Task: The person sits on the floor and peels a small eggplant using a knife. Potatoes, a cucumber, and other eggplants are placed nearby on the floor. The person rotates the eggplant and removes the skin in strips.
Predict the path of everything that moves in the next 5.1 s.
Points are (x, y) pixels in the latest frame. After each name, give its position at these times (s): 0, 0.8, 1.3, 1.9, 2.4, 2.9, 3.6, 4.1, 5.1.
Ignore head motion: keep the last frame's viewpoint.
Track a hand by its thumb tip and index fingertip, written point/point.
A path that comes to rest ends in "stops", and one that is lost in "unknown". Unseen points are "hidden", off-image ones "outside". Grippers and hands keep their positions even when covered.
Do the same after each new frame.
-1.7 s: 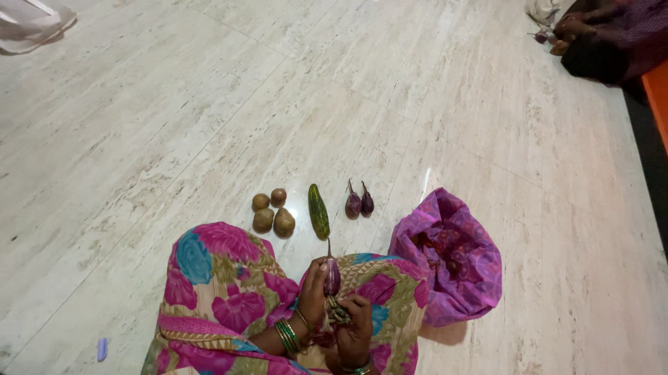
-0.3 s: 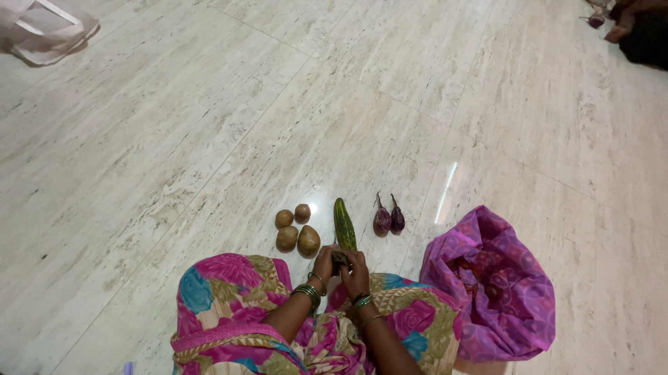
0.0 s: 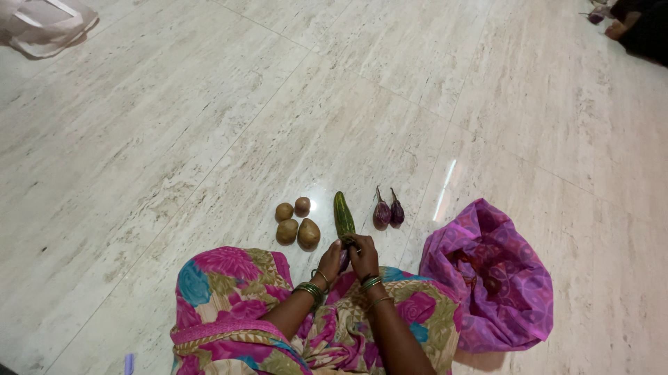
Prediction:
small purple striped eggplant: (343, 259) (338, 257) (341, 254) (344, 257) (339, 256) (334, 255) (336, 254) (338, 255) (328, 249)
left hand: (337, 239)/(344, 242) (332, 240)/(338, 244) (334, 239)/(342, 245) (342, 242)/(344, 248) (335, 242)/(341, 247) (330, 236)/(336, 244) (328, 233)/(337, 245) (330, 235)/(339, 250) (317, 232)/(332, 241)

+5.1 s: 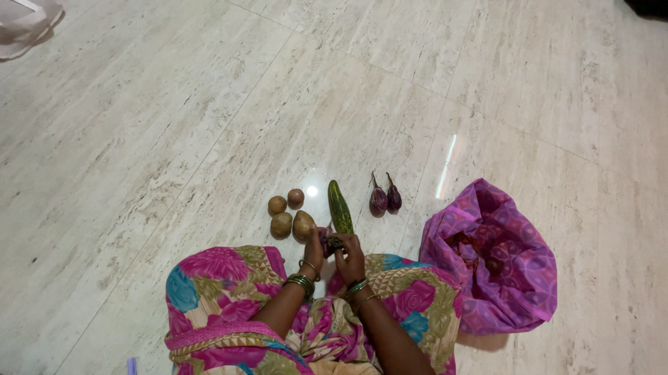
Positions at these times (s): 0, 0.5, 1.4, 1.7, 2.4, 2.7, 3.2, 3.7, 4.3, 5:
small purple striped eggplant: (325, 240) (319, 234) (323, 232) (319, 231) (329, 240) (316, 231) (324, 238) (332, 244) (325, 241) (312, 231)
small dark green patterned cloth: (334, 243) (324, 248) (335, 239) (327, 246) (340, 239) (327, 245) (337, 239) (343, 236) (337, 238) (319, 249)
left hand: (312, 223)/(328, 231) (300, 223)/(318, 224) (305, 219)/(325, 222) (301, 219)/(318, 218) (316, 223)/(335, 229) (296, 221)/(316, 223) (311, 220)/(329, 226) (327, 227)/(333, 229) (322, 224)/(327, 226) (303, 220)/(312, 225)
right hand: (338, 248)/(334, 235) (329, 251)/(324, 238) (340, 246)/(334, 231) (332, 251)/(326, 239) (343, 244)/(340, 231) (331, 250)/(325, 236) (339, 245)/(334, 231) (343, 239)/(339, 227) (338, 243)/(335, 229) (325, 254)/(318, 240)

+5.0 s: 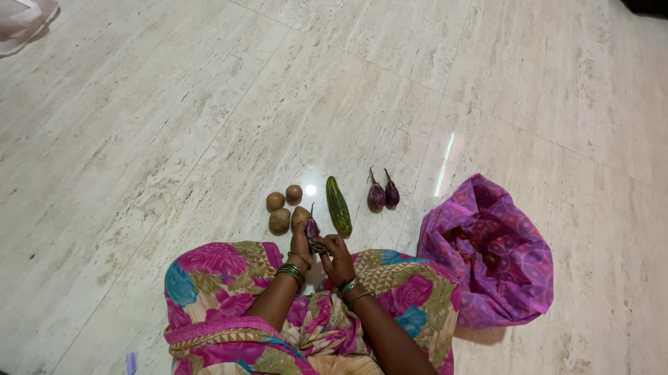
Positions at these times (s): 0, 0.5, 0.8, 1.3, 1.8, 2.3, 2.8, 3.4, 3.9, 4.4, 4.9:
small purple striped eggplant: (312, 230) (316, 232) (333, 245) (333, 244) (327, 241) (319, 230) (315, 230) (312, 231) (319, 230) (336, 242) (341, 247)
small dark green patterned cloth: (318, 248) (325, 241) (344, 234) (343, 233) (338, 235) (325, 240) (325, 242) (321, 244) (327, 241) (345, 229) (352, 227)
left hand: (303, 219)/(312, 224) (307, 221)/(314, 223) (329, 227)/(338, 232) (325, 223)/(338, 235) (314, 219)/(331, 230) (309, 219)/(318, 221) (308, 217)/(314, 219) (302, 217)/(312, 220) (310, 222)/(318, 223) (333, 227)/(339, 227) (338, 234)/(346, 234)
right hand: (324, 253)/(317, 239) (329, 247)/(324, 233) (344, 238)/(343, 225) (345, 237)/(343, 224) (340, 241)/(338, 227) (329, 246)/(324, 232) (328, 249)/(323, 236) (325, 251)/(320, 237) (332, 247)/(328, 233) (348, 236)/(346, 222) (351, 231)/(351, 219)

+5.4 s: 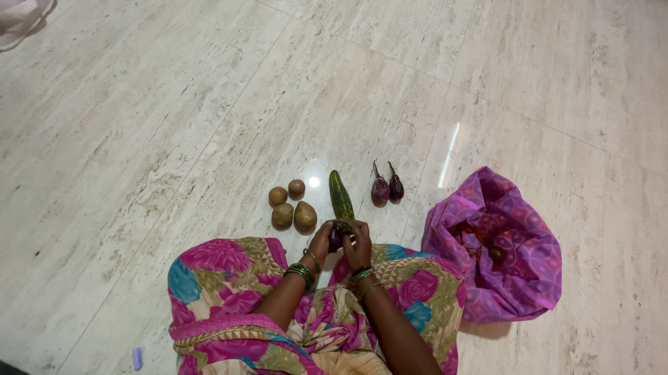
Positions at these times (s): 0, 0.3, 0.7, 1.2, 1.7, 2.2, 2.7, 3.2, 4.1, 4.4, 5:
small purple striped eggplant: (335, 239) (318, 225) (342, 240) (337, 239) (325, 227) (316, 228) (322, 226) (335, 240) (321, 227) (336, 237) (336, 238)
small dark green patterned cloth: (343, 227) (325, 238) (354, 224) (348, 226) (328, 236) (322, 241) (327, 239) (347, 228) (329, 236) (350, 226) (345, 227)
left hand: (328, 222)/(339, 223) (314, 214)/(322, 217) (338, 225)/(347, 226) (330, 224)/(340, 223) (316, 221)/(324, 222) (307, 217)/(316, 220) (314, 219)/(324, 219) (333, 225)/(338, 225) (310, 219)/(324, 222) (333, 221)/(337, 221) (328, 223)/(339, 223)
right hand: (347, 237)/(344, 221) (333, 244)/(327, 229) (352, 227)/(353, 215) (348, 232)/(347, 219) (334, 245)/(330, 229) (328, 248)/(323, 233) (333, 246)/(328, 231) (346, 232)/(346, 221) (333, 242)/(329, 230) (348, 232)/(348, 220) (347, 235)/(345, 221)

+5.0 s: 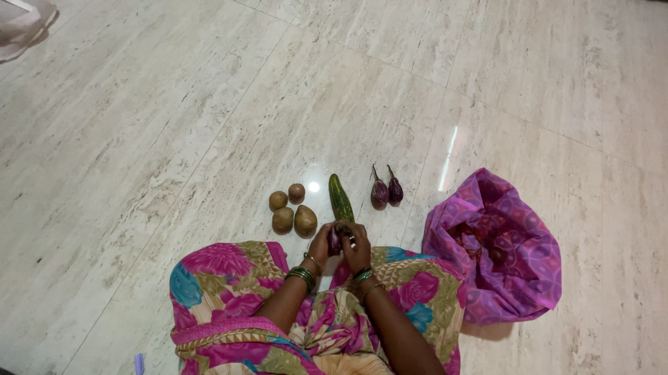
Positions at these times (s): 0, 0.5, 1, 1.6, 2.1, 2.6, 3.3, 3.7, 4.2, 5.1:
small purple striped eggplant: (334, 240) (344, 241) (334, 244) (340, 240) (330, 239) (318, 229) (333, 242) (316, 229) (313, 230) (337, 242)
small dark green patterned cloth: (342, 228) (356, 225) (341, 230) (352, 227) (336, 235) (323, 244) (343, 230) (322, 244) (324, 243) (349, 225)
left hand: (326, 225)/(337, 225) (340, 228)/(348, 227) (329, 227)/(337, 229) (335, 228)/(343, 227) (325, 223)/(333, 228) (307, 221)/(319, 226) (330, 225)/(337, 226) (301, 218)/(317, 221) (294, 219)/(313, 219) (324, 219)/(343, 229)
right hand: (345, 236)/(343, 222) (356, 228)/(354, 217) (344, 236)/(341, 224) (352, 233)/(350, 221) (341, 242)/(337, 228) (329, 250)/(323, 236) (346, 237)/(343, 223) (329, 251)/(322, 237) (328, 251)/(321, 235) (349, 229)/(348, 218)

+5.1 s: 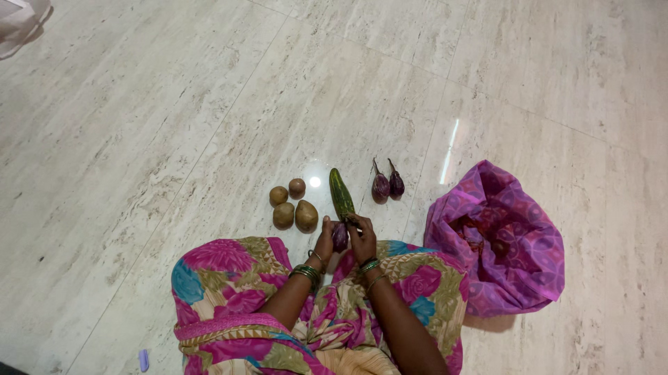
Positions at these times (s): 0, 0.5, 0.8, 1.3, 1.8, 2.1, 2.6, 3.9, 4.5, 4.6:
small purple striped eggplant: (339, 236) (337, 235) (320, 223) (330, 226) (344, 235) (319, 223) (319, 223) (318, 221) (320, 221) (327, 222)
small dark green patterned cloth: (351, 220) (343, 222) (329, 235) (342, 225) (355, 219) (327, 235) (325, 237) (326, 236) (326, 236) (334, 231)
left hand: (326, 213)/(345, 224) (328, 216)/(338, 225) (311, 213)/(320, 214) (323, 215)/(332, 214) (341, 225)/(346, 222) (310, 212)/(322, 214) (308, 214)/(320, 220) (306, 211)/(320, 214) (312, 211)/(318, 212) (318, 214)/(326, 215)
right hand: (350, 223)/(349, 213) (349, 231)/(346, 217) (334, 241)/(327, 227) (344, 231)/(340, 218) (354, 223)/(354, 211) (331, 242)/(326, 227) (331, 245)/(323, 229) (330, 243)/(324, 228) (331, 243)/(324, 228) (339, 237)/(333, 222)

